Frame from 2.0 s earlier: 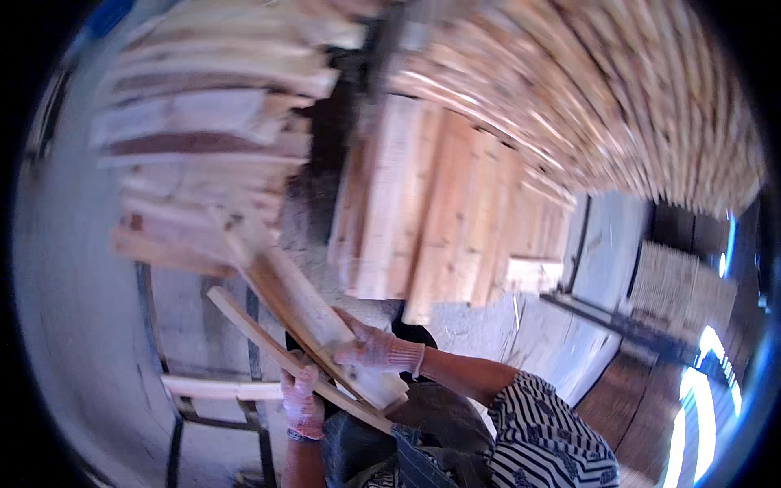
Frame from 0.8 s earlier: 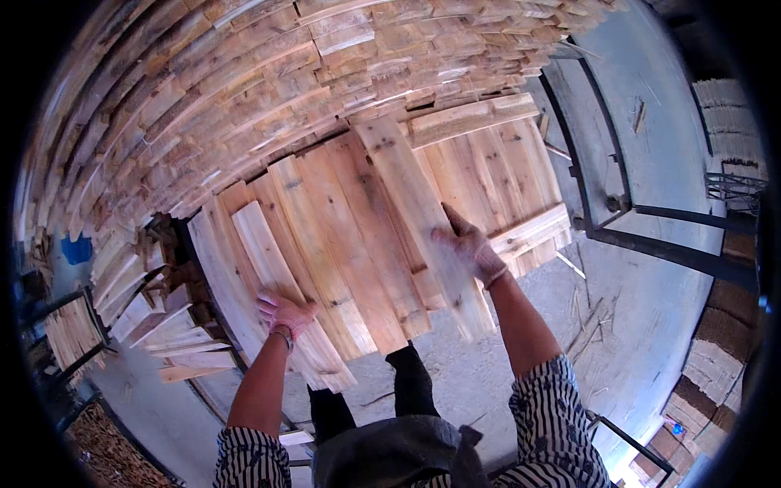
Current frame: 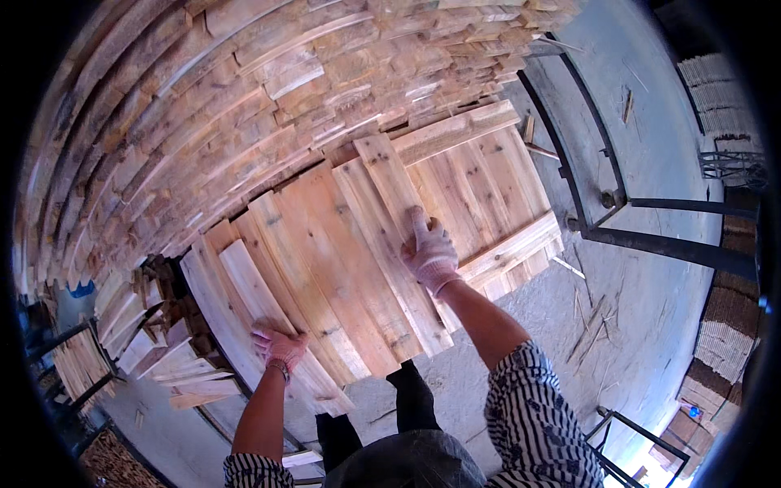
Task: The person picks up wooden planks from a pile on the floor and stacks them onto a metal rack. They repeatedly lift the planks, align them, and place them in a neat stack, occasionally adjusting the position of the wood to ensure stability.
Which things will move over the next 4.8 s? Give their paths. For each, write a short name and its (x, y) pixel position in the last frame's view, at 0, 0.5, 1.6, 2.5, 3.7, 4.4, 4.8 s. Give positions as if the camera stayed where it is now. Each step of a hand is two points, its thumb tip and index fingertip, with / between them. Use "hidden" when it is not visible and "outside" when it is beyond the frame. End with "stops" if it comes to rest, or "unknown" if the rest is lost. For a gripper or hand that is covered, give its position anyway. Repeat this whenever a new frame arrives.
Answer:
pale wooden plank: (281, 327) (271, 333) (276, 332) (240, 316) stops
small bunch of wooden planks: (405, 226) (428, 219) (470, 198) (456, 214) stops
bundle of wooden planks: (195, 372) (195, 372) (195, 372) (195, 372) (207, 383) stops
left hand: (307, 334)/(253, 326) (289, 333)/(257, 328) (333, 376)/(286, 351) (265, 404)/(261, 395) (204, 413)/(210, 408) (212, 403)/(219, 396) (210, 400)/(216, 393)
right hand: (413, 244)/(418, 212) (419, 244)/(437, 206) (474, 209)/(491, 189) (277, 415)/(280, 401) (247, 382)/(254, 371) (224, 380)/(244, 368) (209, 382)/(204, 356)

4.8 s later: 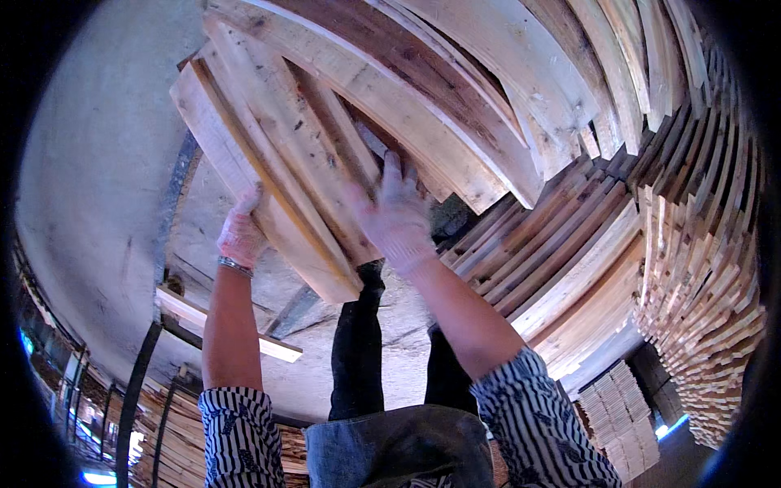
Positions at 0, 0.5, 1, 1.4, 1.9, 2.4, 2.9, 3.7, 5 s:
bundle of wooden planks: (299, 159) (298, 196) (405, 371) (574, 377) (635, 392) (625, 355) (599, 353) (595, 350) (606, 362)
orange-tinted wooden planks: (259, 189) (268, 224) (335, 367) (471, 447) (606, 420) (619, 360) (564, 320) (551, 310) (551, 314)
left hand: (254, 191)/(267, 181) (262, 229)/(281, 213) (346, 400)/(359, 370) (477, 476)/(459, 430) (575, 419)/(588, 394) (601, 384)/(607, 366) (578, 327)/(572, 310) (560, 313)/(564, 297) (561, 313)/(568, 298)
right hand: (344, 196)/(403, 163) (323, 252)/(365, 210) (420, 427)/(400, 386) (524, 469)/(553, 422) (598, 437)/(627, 409) (588, 402)/(607, 378) (581, 352)/(586, 352) (586, 345)/(591, 337) (591, 346)/(603, 343)

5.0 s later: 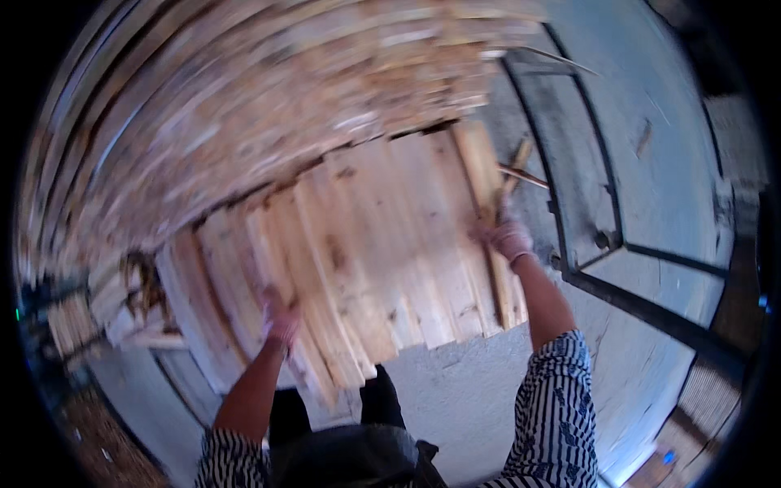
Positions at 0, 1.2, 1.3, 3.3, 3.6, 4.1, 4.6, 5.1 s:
bundle of wooden planks: (491, 222) (330, 289) (333, 288) (480, 335) (476, 283) (396, 300) (384, 295) (359, 229)
orange-tinted wooden planks: (290, 311) (229, 324) (231, 323) (284, 390) (246, 414) (199, 303) (206, 256) (210, 247)
left hand: (294, 300)/(272, 289) (225, 320)/(207, 307) (228, 320)/(206, 309) (280, 390)/(279, 384) (249, 415)/(242, 408) (206, 316)/(191, 283) (208, 253)/(207, 239) (206, 263)/(200, 230)
right hand: (476, 227)/(503, 189) (321, 307)/(351, 275) (323, 309)/(354, 275) (522, 329)/(511, 324) (457, 290)/(471, 274) (410, 322)/(403, 279) (396, 327)/(392, 288) (377, 226)/(354, 204)

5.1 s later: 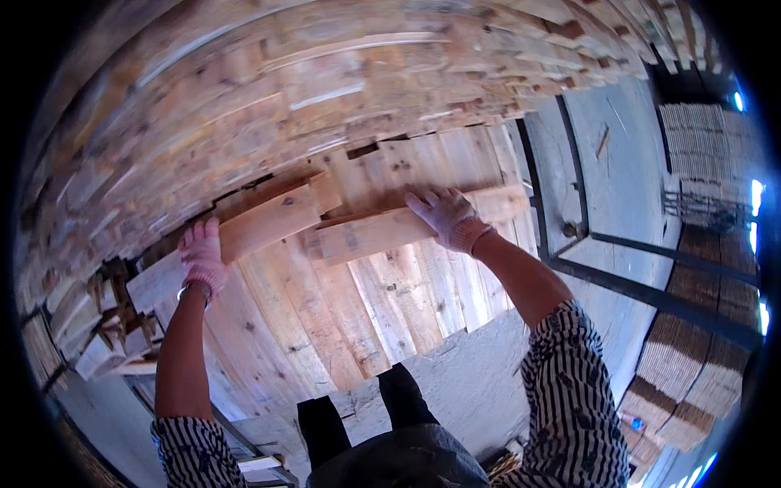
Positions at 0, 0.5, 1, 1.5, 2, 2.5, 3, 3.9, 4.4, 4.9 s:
bundle of wooden planks: (421, 223) (441, 191) (444, 276) (476, 304) (466, 308) (464, 308) stops
orange-tinted wooden planks: (226, 242) (230, 237) (234, 240) (302, 362) (302, 377) (302, 386) (300, 387) (268, 390) (206, 344) (179, 331)
left hand: (219, 262)/(213, 220) (218, 262)/(207, 220) (219, 270)/(209, 223) (290, 361)/(288, 340) (298, 375)/(298, 354) (309, 373)/(304, 358) (305, 382)/(299, 367) (286, 386)/(253, 362) (229, 340)/(186, 335) (206, 338)/(168, 327)
right hand: (435, 221)/(416, 198) (437, 185)/(422, 176) (442, 272)/(434, 260) (488, 299)/(475, 286) (479, 297)/(462, 284) (482, 303)/(463, 284) (468, 303)/(453, 277) (420, 310)/(415, 273) (423, 398)/(425, 368) (409, 406)/(413, 377)

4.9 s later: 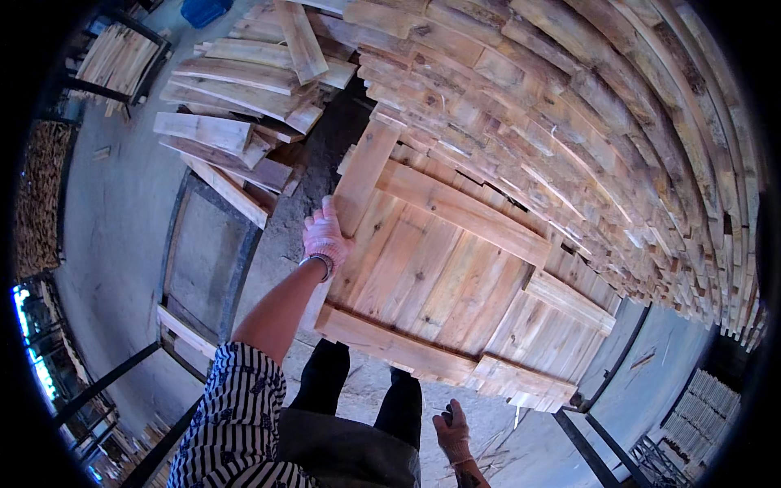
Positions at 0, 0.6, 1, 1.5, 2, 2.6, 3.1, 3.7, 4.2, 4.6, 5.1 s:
orange-tinted wooden planks: (345, 213) (344, 226) (342, 235) stops
metal cart loaded with planks: (222, 207) (222, 207) (222, 207) (222, 207) (132, 315) (159, 226) (167, 226) (123, 328) (131, 370) (163, 361) (186, 331)
left hand: (353, 241)/(327, 198) (341, 254)/(308, 219) (255, 431)/(248, 432) (175, 485)/outside unknown
right hand: (433, 420)/(452, 403) (414, 420)/(434, 401) (427, 416)/(438, 390) (396, 404)/(406, 381) (251, 380)/(263, 357) (269, 364)/(275, 342) (249, 384)/(254, 366) (232, 400)/(237, 384) (230, 418)/(232, 404) (235, 420)/(239, 404) (235, 425)/(245, 410)

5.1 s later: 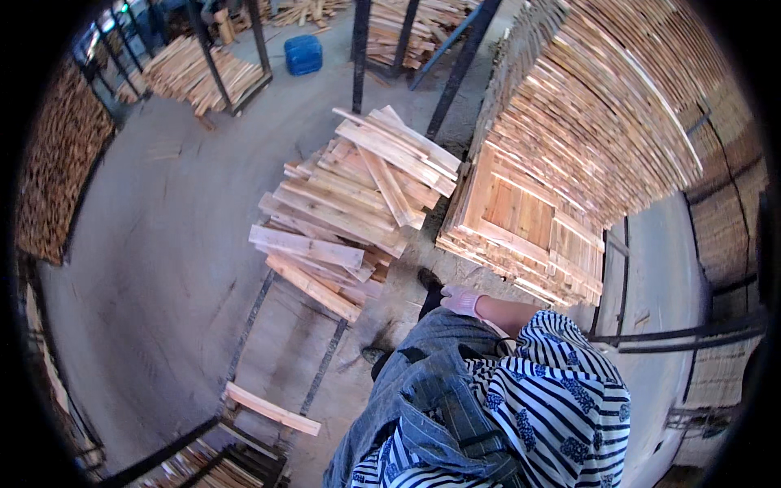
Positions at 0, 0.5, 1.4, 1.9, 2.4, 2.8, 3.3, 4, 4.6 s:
metal cart loaded with planks: (305, 299) (314, 272) stops
bundle of pale wooden planks: (397, 149) (397, 149) (394, 139) (398, 136) (400, 132) (395, 140) (433, 159) (537, 115) (554, 171)
left hand: (283, 407)/(270, 410) (403, 294)/(394, 284) (404, 175)/(384, 176) (409, 160)/(393, 172) (411, 162)/(395, 170) (402, 179)/(403, 182) (441, 205)/(431, 205) (527, 193)/(520, 181) (539, 197)/(532, 185)
right hand: (441, 303)/(441, 294) (463, 261)/(466, 270) (421, 161)/(422, 169) (421, 173)/(426, 172) (416, 164)/(419, 164) (413, 175)/(411, 176) (439, 200)/(435, 201) (538, 183)/(542, 173) (538, 200)/(548, 190)

